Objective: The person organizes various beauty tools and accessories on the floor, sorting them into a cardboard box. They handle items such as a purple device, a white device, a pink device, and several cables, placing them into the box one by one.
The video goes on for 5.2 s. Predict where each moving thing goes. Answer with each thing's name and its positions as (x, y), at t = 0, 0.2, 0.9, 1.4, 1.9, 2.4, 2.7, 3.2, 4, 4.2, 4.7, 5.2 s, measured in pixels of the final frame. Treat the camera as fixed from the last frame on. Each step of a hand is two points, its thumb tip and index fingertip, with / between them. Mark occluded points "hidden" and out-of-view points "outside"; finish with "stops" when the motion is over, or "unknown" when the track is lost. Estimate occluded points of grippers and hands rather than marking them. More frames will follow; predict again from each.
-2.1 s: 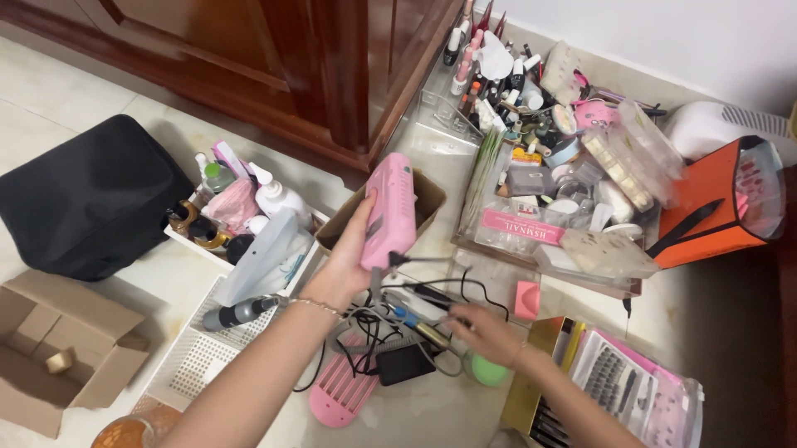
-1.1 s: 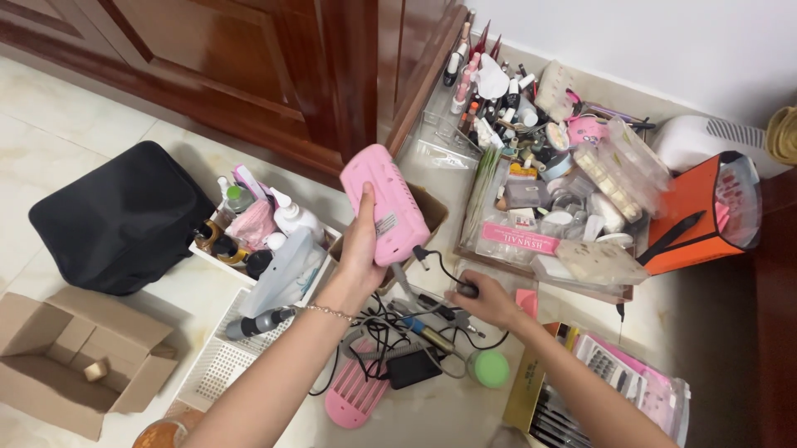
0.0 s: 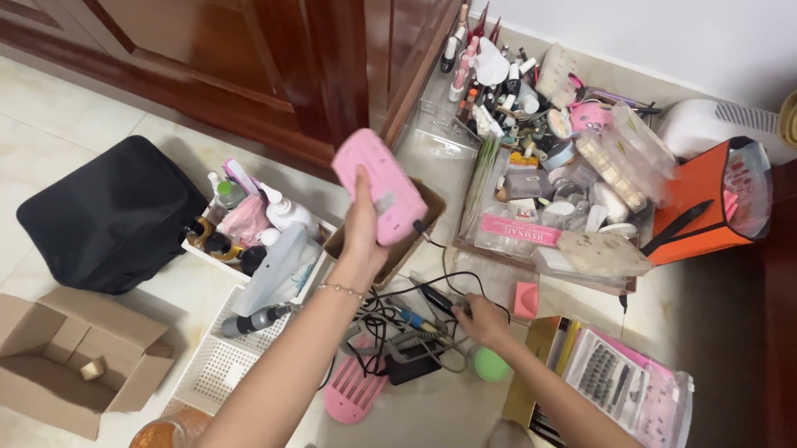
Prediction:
pink nail drill unit: (380, 187) (398, 198) (388, 222) (390, 209) (408, 226) (409, 219) (394, 221) (391, 204) (399, 303) (393, 302) (405, 224) (425, 221)
thin black power cable: (463, 275) (463, 275) (475, 248) (512, 245) (510, 272) (466, 275) (445, 264) (445, 273) (487, 282) (478, 284) (463, 272) (463, 272)
left hand: (362, 162)/(375, 190) (383, 169)/(393, 197) (380, 192)/(402, 219) (379, 179)/(399, 204) (404, 200)/(404, 223) (409, 191)/(405, 213) (395, 192)/(391, 215) (389, 177)/(384, 200) (417, 304)/(404, 296) (408, 305)/(395, 299) (408, 247)/(391, 234) (416, 240)/(409, 225)
right hand: (456, 309)/(461, 307) (448, 290)/(471, 262) (480, 228)/(463, 243) (514, 215)/(493, 226) (486, 246)/(470, 257) (467, 280)/(471, 261) (428, 274)/(441, 264) (438, 278)/(439, 282) (498, 286)/(504, 276) (491, 302)/(499, 287) (446, 254)/(450, 234) (435, 238)/(440, 215)

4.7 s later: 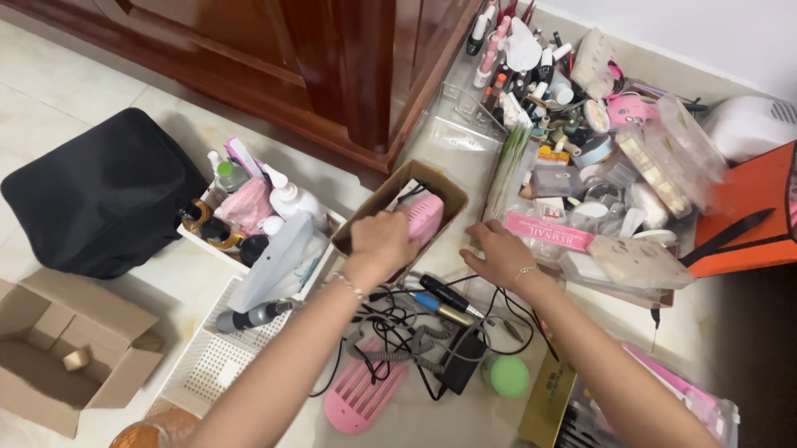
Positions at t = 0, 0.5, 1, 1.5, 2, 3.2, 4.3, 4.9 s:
pink nail drill unit: (421, 220) (443, 214) (439, 217) (424, 241) (429, 225) (416, 244) stops
black power adapter with label and cord: (462, 362) (462, 362) (462, 362) (462, 362) (462, 362) (462, 362) (465, 331) (460, 256)
left hand: (424, 245)/(405, 230) (431, 238)/(424, 221) (429, 244)/(424, 224) (399, 282)/(414, 262) (409, 254)/(417, 251) (444, 381)/(440, 343) (454, 354)/(446, 310) (475, 295)/(455, 238)
right hand: (465, 256)/(469, 234) (452, 236)/(459, 212) (454, 224)/(460, 207) (432, 246)/(435, 223) (434, 231)/(444, 205) (467, 330)/(470, 314) (472, 359)/(465, 314) (468, 256)/(456, 233)

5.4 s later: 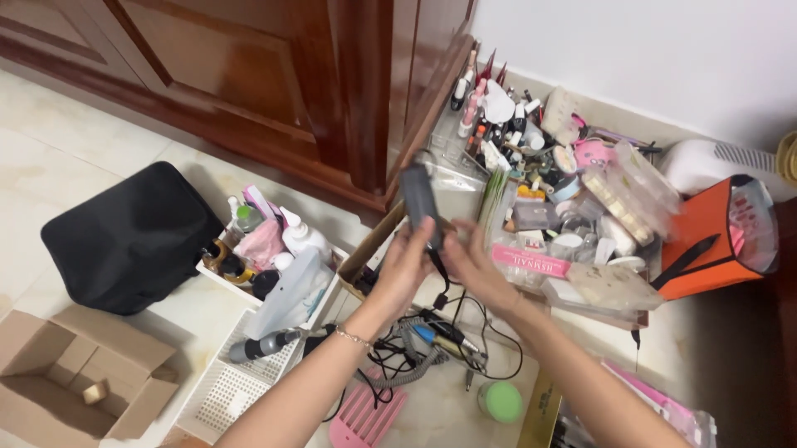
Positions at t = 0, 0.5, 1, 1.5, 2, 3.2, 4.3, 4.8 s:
black power adapter with label and cord: (421, 208) (440, 218) (425, 246) (436, 248) (397, 242) (380, 246) (378, 258) (369, 261)
left hand: (429, 217)/(436, 220) (442, 249)/(418, 202) (425, 266)/(420, 232) (414, 271)/(435, 236) (395, 277)/(397, 222) (370, 266)/(366, 230) (391, 269)/(367, 246) (371, 275)/(327, 239)
right hand: (437, 234)/(442, 222) (450, 276)/(445, 268) (448, 260)/(442, 249) (426, 213)/(416, 221) (425, 253)/(432, 253) (372, 276)/(393, 247) (385, 291)/(381, 263) (371, 279)/(381, 275)

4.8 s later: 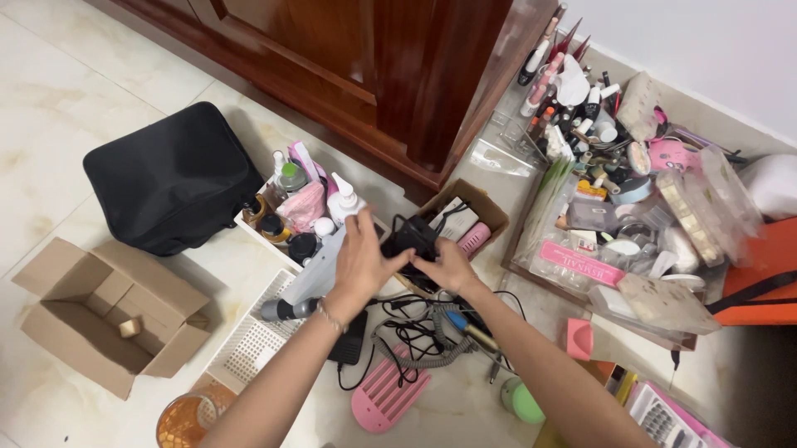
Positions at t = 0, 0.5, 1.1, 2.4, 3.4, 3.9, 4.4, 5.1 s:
black power adapter with label and cord: (412, 241) (420, 242) (424, 246) (476, 218) (424, 245) (413, 250) (409, 253) (412, 243)
left hand: (417, 259)/(375, 214) (413, 259)/(393, 246) (409, 261)/(411, 267) (424, 280)/(424, 277) (405, 221)/(422, 209) (396, 260)/(411, 233) (401, 275)/(408, 232) (402, 268)/(402, 252)
right hand: (410, 259)/(419, 256) (416, 253)/(426, 245) (417, 262)/(420, 246) (464, 247)/(484, 224) (416, 276)/(431, 254) (408, 276)/(422, 253) (408, 281)/(417, 253) (415, 277)/(421, 259)

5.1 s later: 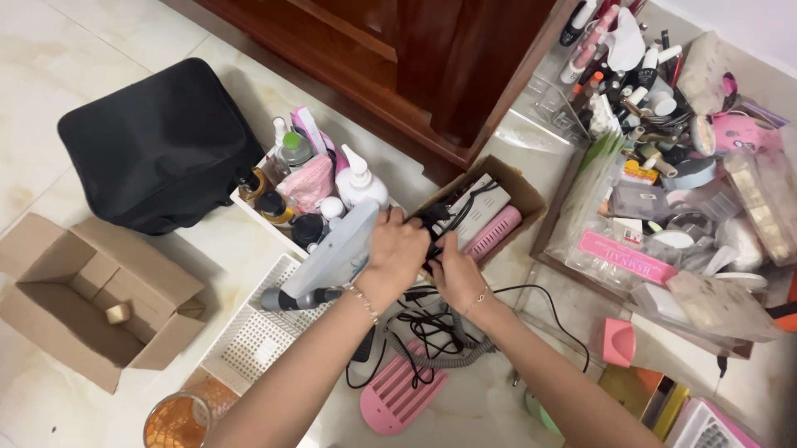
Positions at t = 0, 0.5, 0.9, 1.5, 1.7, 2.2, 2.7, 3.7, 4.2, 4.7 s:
black power adapter with label and cord: (431, 231) (428, 260) stops
blue and gold handpiece with gray coiled cord: (489, 326) (489, 326) (489, 326) (489, 326) (489, 326) (487, 326) (530, 328) (429, 281) (474, 353) (500, 323)
left hand: (417, 256)/(417, 238) (389, 296)/(374, 277) (364, 332)/(350, 304) (445, 357)/(449, 349) (466, 334)/(471, 332) (449, 320)/(454, 313) (511, 330)/(514, 299) (438, 243)/(451, 261) (478, 327)/(468, 314) (483, 275)/(472, 344)
right hand: (431, 267)/(439, 247) (442, 294)/(445, 289) (396, 345)/(397, 331) (496, 331)/(502, 315) (499, 330)/(506, 307) (492, 339)/(505, 322) (515, 328)/(513, 298) (436, 365)/(437, 354) (497, 347)/(498, 319) (455, 284)/(428, 304)

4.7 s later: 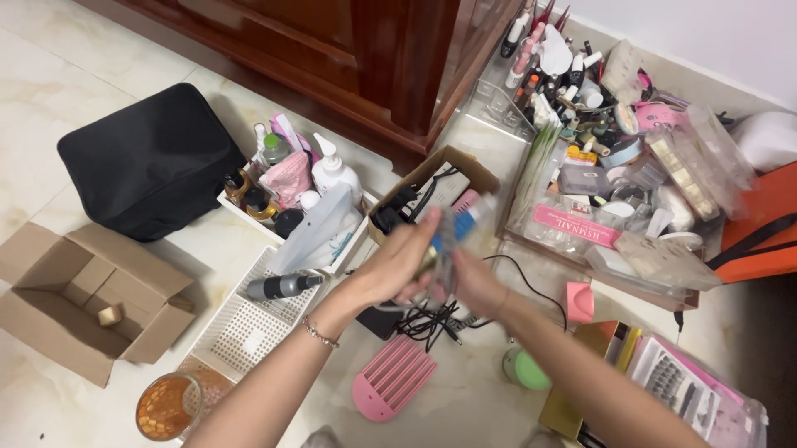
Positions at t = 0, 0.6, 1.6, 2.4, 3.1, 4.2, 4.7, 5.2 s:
blue and gold handpiece with gray coiled cord: (450, 236) (442, 273) (457, 289) (390, 193) (447, 251) (465, 199) (469, 205) (473, 202)
left hand: (438, 212)/(437, 278) (438, 245)/(450, 272) (449, 298)/(453, 286) (416, 206)/(392, 187) (463, 290)/(460, 247) (470, 222)/(449, 210) (467, 233)/(454, 196) (480, 248)/(466, 196)
right hand: (424, 243)/(404, 271) (444, 216)/(433, 254) (429, 222)/(427, 245) (442, 271)/(439, 254) (455, 199)/(457, 222) (467, 200)/(467, 182) (473, 207)/(482, 176) (475, 316)/(477, 291)

